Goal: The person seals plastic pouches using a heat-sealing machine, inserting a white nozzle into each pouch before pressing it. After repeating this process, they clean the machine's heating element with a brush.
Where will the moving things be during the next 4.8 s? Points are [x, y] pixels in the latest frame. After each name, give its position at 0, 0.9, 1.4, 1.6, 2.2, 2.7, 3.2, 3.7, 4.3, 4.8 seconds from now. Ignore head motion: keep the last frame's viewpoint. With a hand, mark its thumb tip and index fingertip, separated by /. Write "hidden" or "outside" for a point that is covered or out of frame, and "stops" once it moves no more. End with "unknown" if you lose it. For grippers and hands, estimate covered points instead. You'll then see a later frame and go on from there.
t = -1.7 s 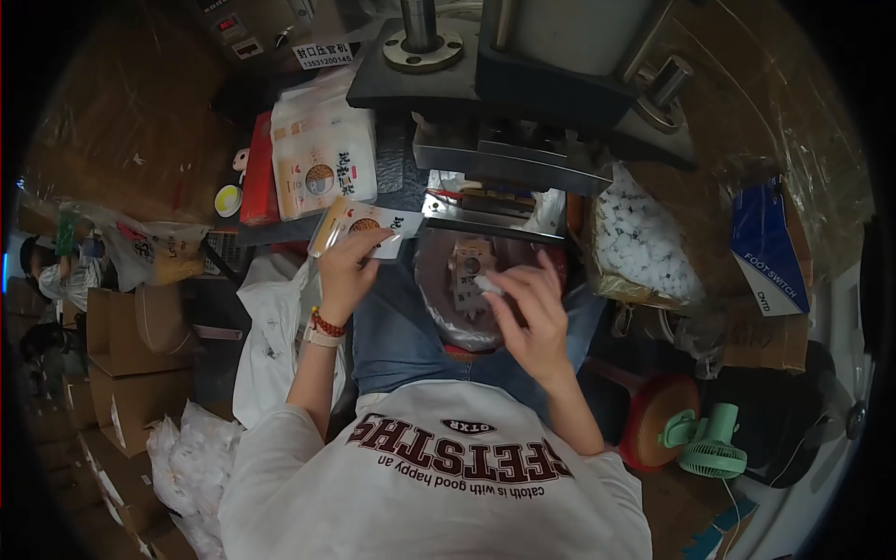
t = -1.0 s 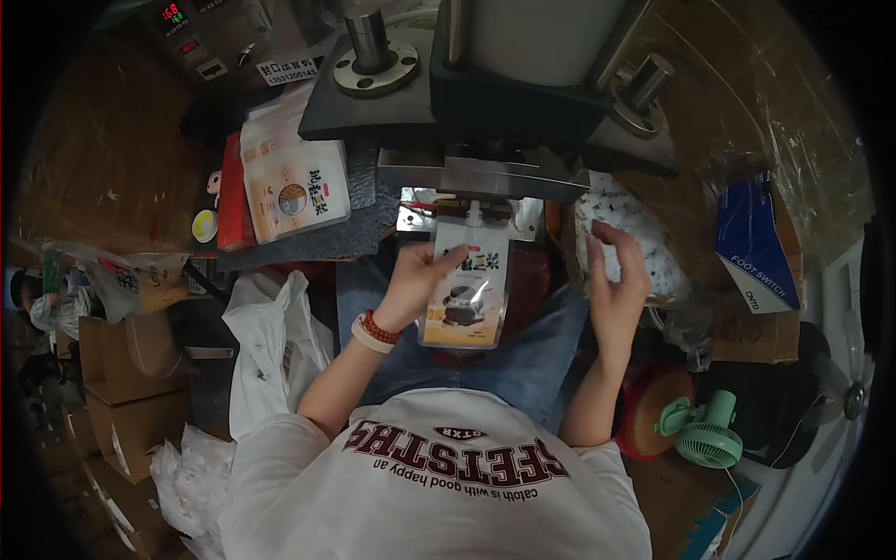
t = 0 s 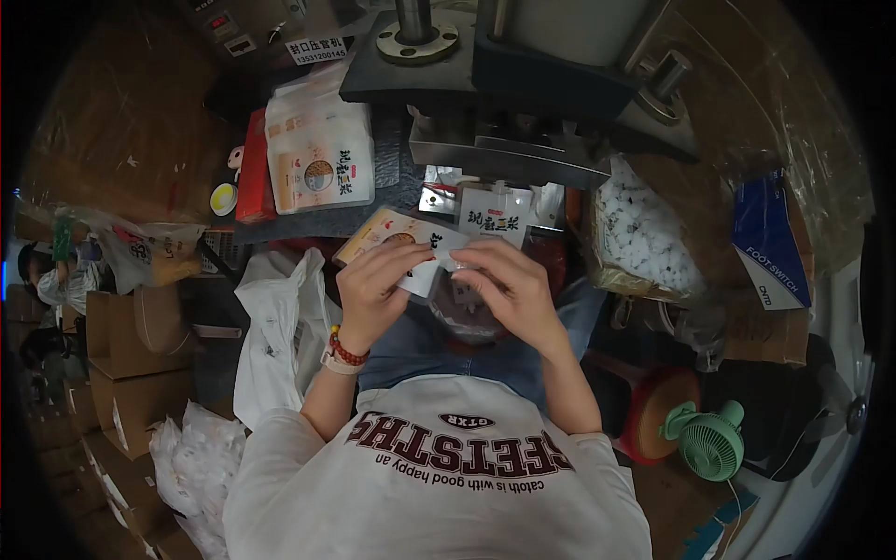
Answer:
printed plastic pouch: [399, 249] [488, 237] [488, 237] [488, 237] hidden hidden hidden hidden hidden hidden
printed plastic pouch: [322, 171] [322, 171] [370, 236] [398, 260] [492, 249] [490, 246] hidden hidden hidden hidden
printed plastic pouch: hidden hidden [323, 168] [323, 168] [323, 168] [346, 214] [417, 256] [486, 241] [489, 241] [494, 227]
white plastic nozzle: [451, 262] hidden hidden [498, 196] hidden hidden hidden hidden hidden hidden
white plastic nozzle: hidden hidden [475, 252] [458, 262] hidden hidden hidden hidden hidden hidden
white plastic nozzle: hidden hidden hidden hidden hidden hidden [488, 260] [532, 239] [500, 182] [501, 184]
left hand: [396, 277]/[422, 249] [452, 197]/[444, 190] [365, 265]/[386, 237] [394, 281]/[421, 258] [490, 212]/[499, 214] [358, 249]/[370, 215] [414, 280]/[447, 255] [457, 273]/[475, 250] [487, 215]/[493, 223] [384, 206]/[360, 172]
right hand: [469, 282]/[468, 254] [609, 222]/[611, 203] [488, 273]/[487, 238] [486, 296]/[464, 262] [610, 227]/[614, 213] [618, 232]/[625, 213] [506, 291]/[486, 259] [541, 265]/[538, 243] [616, 213]/[623, 195] [613, 210]/[617, 196]

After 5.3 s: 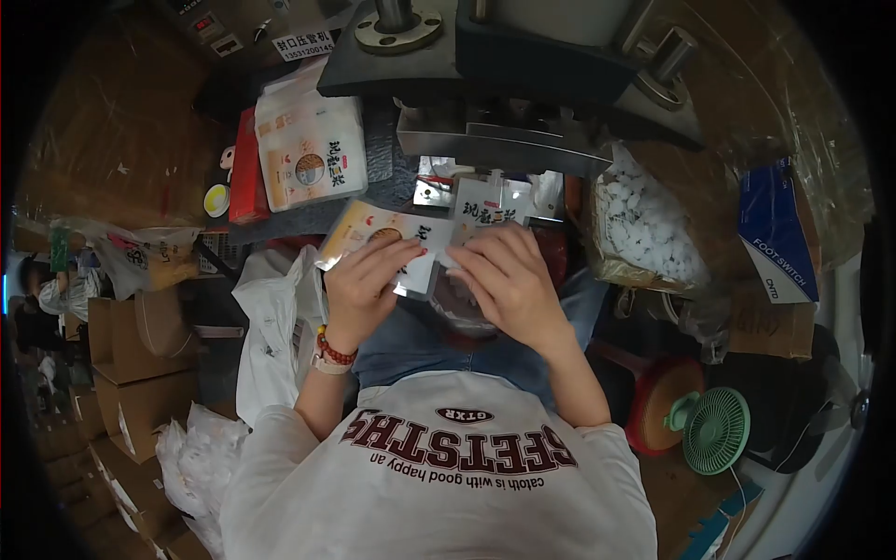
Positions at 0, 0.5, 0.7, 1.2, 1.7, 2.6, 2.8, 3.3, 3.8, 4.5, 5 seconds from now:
printed plastic pouch: [388, 246] [488, 243] [489, 236] [488, 231] hidden hidden hidden hidden hidden hidden hidden
printed plastic pouch: [315, 164] [315, 164] [315, 164] [342, 219] [465, 267] [485, 232] [485, 232] hidden hidden hidden hidden
printed plastic pouch: hidden hidden hidden [314, 161] [314, 161] [337, 205] [352, 223] [466, 257] [486, 239] [490, 216] hidden
printed plastic pouch: hidden hidden hidden hidden hidden hidden [313, 163] [313, 163] [313, 163] [410, 255] [486, 244]
white plastic nozzle: [449, 258] [496, 181] hidden hidden hidden hidden hidden hidden hidden hidden hidden
white plastic nozzle: hidden hidden hidden [548, 234] [492, 239] hidden hidden hidden hidden hidden hidden
white plastic nozzle: hidden hidden hidden hidden hidden [602, 216] [525, 241] [487, 224] [490, 207] [494, 182] hidden
white plastic nozzle: hidden hidden hidden hidden hidden hidden hidden hidden hidden [453, 264] [494, 176]
left hand: [383, 269]/[410, 243] [486, 213]/[492, 219] [488, 201]/[493, 208] [350, 257]/[360, 221] [459, 274]/[462, 265] [360, 245]/[361, 204] [363, 251]/[374, 225] [467, 257]/[470, 251] [474, 197]/[477, 197] [399, 274]/[424, 247] [487, 206]/[493, 213]
right hand: [467, 272]/[462, 246] [614, 203]/[624, 186] [605, 211]/[610, 198] [536, 247]/[559, 207] [491, 267]/[514, 195] [596, 223]/[598, 203] [526, 246]/[521, 218] [509, 246]/[519, 209] [607, 205]/[612, 199] [445, 277]/[462, 253] [616, 204]/[627, 191]

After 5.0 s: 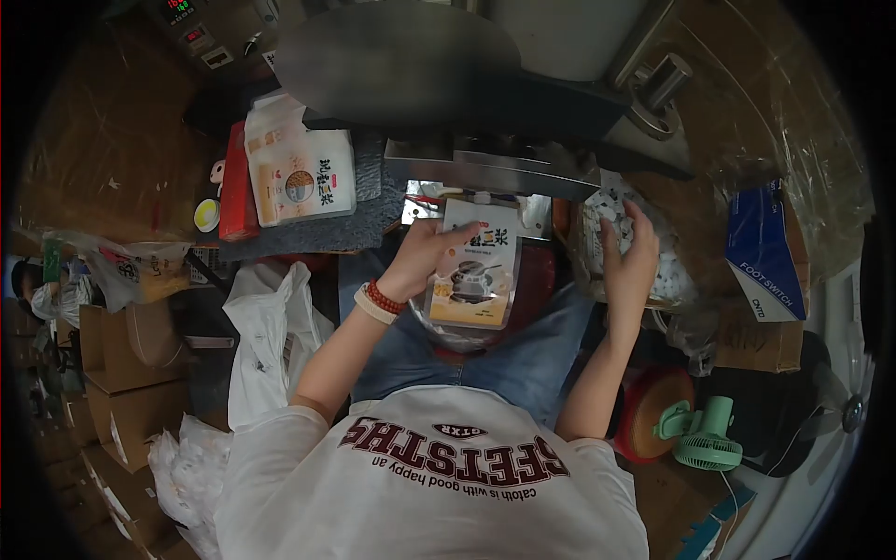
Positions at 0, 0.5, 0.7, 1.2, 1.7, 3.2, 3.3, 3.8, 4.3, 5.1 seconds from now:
printed plastic pouch: [304, 182] [302, 184] [324, 235] [433, 294] [472, 265] hidden hidden hidden hidden hidden
printed plastic pouch: hidden hidden [298, 189] [298, 189] [298, 189] [465, 277] [466, 277] [473, 293] [471, 263] [475, 262]
printed plastic pouch: hidden hidden hidden hidden hidden [310, 206] [310, 206] [310, 206] [286, 212] [255, 220]
white plastic nozzle: hidden hidden [621, 225] [472, 276] hidden hidden hidden hidden hidden hidden
white plastic nozzle: hidden hidden hidden hidden hidden [512, 265] [519, 272] [484, 218] hidden hidden
left hand: [474, 228]/[480, 234] [360, 233]/[337, 190] [340, 269]/[343, 236] [443, 293]/[448, 282] [469, 218]/[476, 220] [444, 290]/[460, 270] [442, 285]/[458, 263] [468, 253]/[473, 263] [469, 223]/[475, 225] [342, 162]/[300, 142]
right hand: [604, 225]/[614, 210] [594, 226]/[601, 215] [600, 227]/[605, 214] [474, 296]/[476, 265] [596, 225]/[603, 213] [510, 286]/[520, 264] [514, 286]/[522, 263] [543, 267]/[553, 243] [493, 449]/[503, 442] [509, 171]/[514, 151]

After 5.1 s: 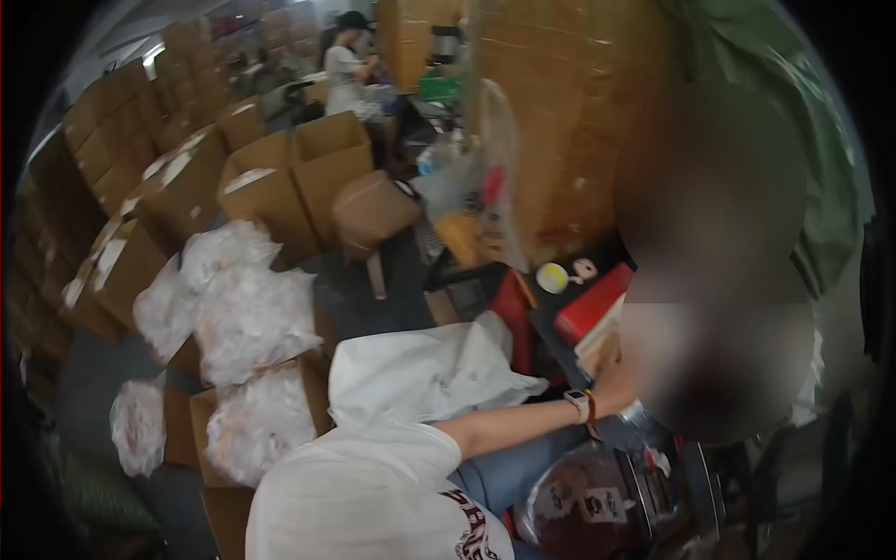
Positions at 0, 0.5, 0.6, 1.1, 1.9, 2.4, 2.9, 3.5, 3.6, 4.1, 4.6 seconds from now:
printed plastic pouch: [609, 357] [595, 412] [600, 422] [623, 545] [654, 525] [653, 523] hidden hidden hidden hidden hidden
printed plastic pouch: hidden hidden [619, 360] [619, 360] [619, 360] [596, 416] [617, 528] [650, 510] [650, 510] [650, 510] hidden
printed plastic pouch: hidden hidden hidden hidden hidden [622, 364] [622, 364] [622, 364] [623, 361] [618, 464] [620, 409]
white plastic nozzle: hidden hidden hidden hidden hidden [651, 555] [656, 523] [671, 511] [674, 509] [686, 499] hidden
white plastic nozzle: hidden hidden hidden hidden hidden hidden hidden hidden hidden [647, 525] [652, 559]
left hand: [653, 388]/[656, 349] [580, 427]/[599, 423] [581, 432]/[598, 431] [579, 518]/[606, 528] [650, 500]/[645, 503] [579, 439]/[606, 436] [611, 519]/[615, 516] [649, 468]/[649, 451] [627, 438]/[639, 405] [597, 481]/[624, 486] [596, 437]/[626, 437]
right hand: [681, 485]/[693, 478] outside outside [603, 555]/[627, 558] [677, 550]/[686, 545] [638, 556]/[655, 548] [639, 538]/[661, 527] [680, 545]/[688, 540] [684, 546]/[691, 543] [638, 532]/[654, 527] [632, 557]/[651, 550]

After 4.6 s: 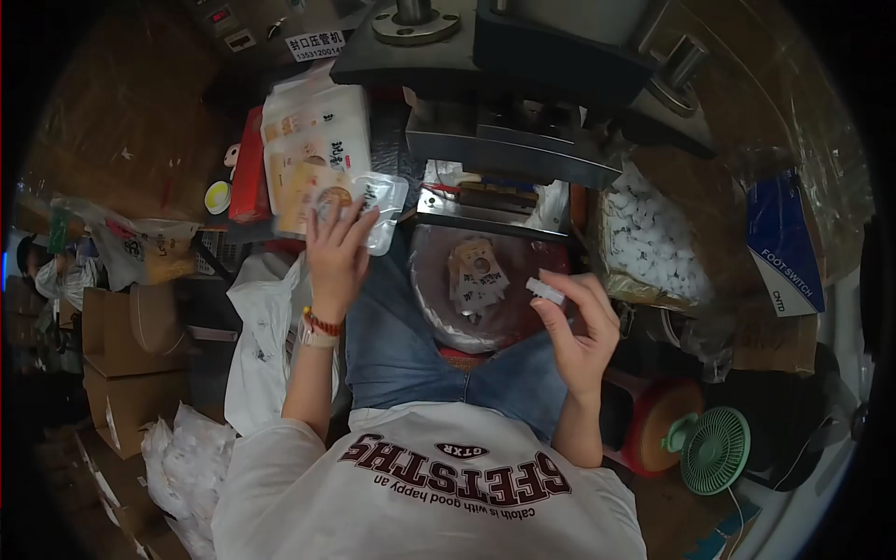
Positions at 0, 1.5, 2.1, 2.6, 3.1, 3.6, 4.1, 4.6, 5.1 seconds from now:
printed plastic pouch: [340, 204] [489, 248] [489, 248] hidden hidden hidden hidden hidden hidden
printed plastic pouch: hidden [317, 167] [433, 299] [491, 251] [494, 247] hidden hidden hidden hidden
printed plastic pouch: hidden hidden [320, 164] [320, 164] [342, 211] [412, 264] [487, 269] [492, 233] [492, 233]
printed plastic pouch: hidden hidden hidden hidden hidden [319, 166] [319, 166] [319, 161] [394, 242]
white plastic nozzle: [545, 291] hidden [497, 212] hidden hidden hidden hidden hidden hidden
white plastic nozzle: hidden [636, 238] [477, 304] hidden hidden hidden hidden hidden hidden
white plastic nozzle: hidden hidden hidden hidden [630, 220] [485, 278] [502, 210] hidden hidden
left hand: [357, 247]/[374, 214] [369, 187]/[344, 157] [418, 302]/[444, 282] [491, 219]/[496, 228] [359, 248]/[355, 203] [400, 287]/[427, 261] [488, 254]/[492, 258] [397, 190]/[381, 159] [390, 270]/[409, 245]
right hand: [524, 305]/[536, 277] [613, 232]/[626, 219] [481, 316]/[481, 281] [625, 236]/[634, 224] [624, 223]/[628, 211] [487, 287]/[487, 265] [587, 236]/[609, 198] [620, 213]/[629, 200] [495, 278]/[508, 246]

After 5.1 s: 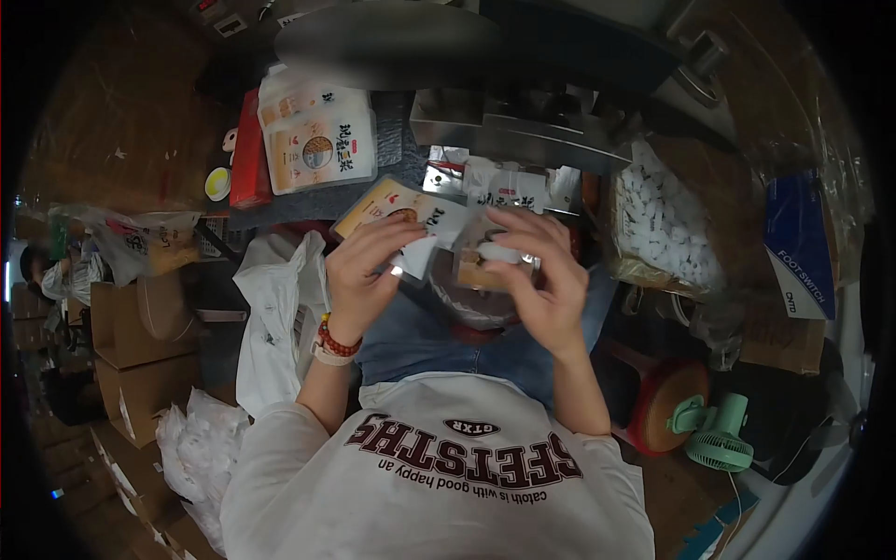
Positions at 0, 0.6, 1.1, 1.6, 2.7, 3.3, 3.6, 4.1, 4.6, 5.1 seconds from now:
printed plastic pouch: [399, 227] [501, 233] [498, 223] [498, 223] hidden hidden hidden hidden hidden hidden
printed plastic pouch: [321, 147] [321, 147] [324, 159] [429, 259] [499, 230] hidden hidden hidden hidden hidden
printed plastic pouch: hidden hidden hidden [319, 149] [345, 182] [467, 310] [514, 263] [514, 253] [508, 278] [488, 230]
white plastic nozzle: [500, 252] [510, 164] [508, 178] [505, 198] hidden hidden hidden hidden hidden hidden
white plastic nozzle: hidden hidden hidden hidden hidden [500, 284] [540, 238] [545, 250] [517, 228] hidden
left hand: [395, 254]/[414, 230] [499, 197]/[507, 204] [370, 207]/[351, 165] [408, 278]/[439, 253] [371, 230]/[360, 185] [448, 285]/[465, 268] [498, 275]/[500, 265] [483, 268]/[499, 250] [498, 267]/[498, 268] [498, 189]/[502, 198]
right hand: [504, 267]/[517, 235] [642, 205]/[661, 187] [661, 205]/[661, 197] [462, 296]/[490, 273] [635, 215]/[652, 189] [509, 301]/[548, 231] [546, 250]/[582, 197] [552, 267]/[584, 203] [562, 252]/[588, 207] [624, 205]/[631, 187]

